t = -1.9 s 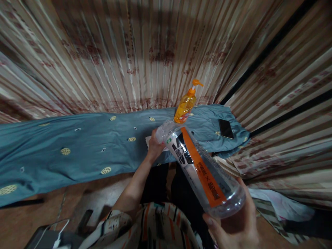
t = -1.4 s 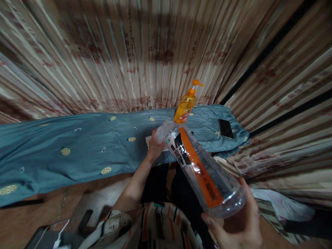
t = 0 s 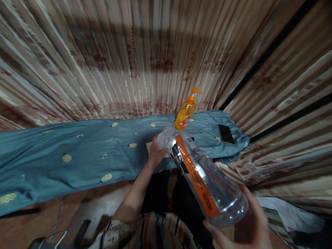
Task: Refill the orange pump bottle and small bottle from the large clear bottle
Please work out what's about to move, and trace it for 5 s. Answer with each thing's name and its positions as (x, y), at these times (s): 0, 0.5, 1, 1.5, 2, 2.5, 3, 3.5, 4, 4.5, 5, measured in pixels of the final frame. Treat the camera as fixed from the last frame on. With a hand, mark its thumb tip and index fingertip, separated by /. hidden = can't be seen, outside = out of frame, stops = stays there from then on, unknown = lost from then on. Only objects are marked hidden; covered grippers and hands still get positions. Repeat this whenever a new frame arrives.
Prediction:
large clear bottle with orange label: (205, 179) (206, 177) (210, 176) (215, 172) stops
right hand: (203, 212)/(246, 188) (204, 211)/(246, 187) (210, 209)/(242, 183) (219, 206)/(247, 176) (221, 203)/(249, 173) (221, 207)/(251, 176) (219, 206)/(254, 175) (219, 205)/(253, 175) (217, 204)/(252, 175) (218, 207)/(252, 177) (217, 203)/(250, 174)

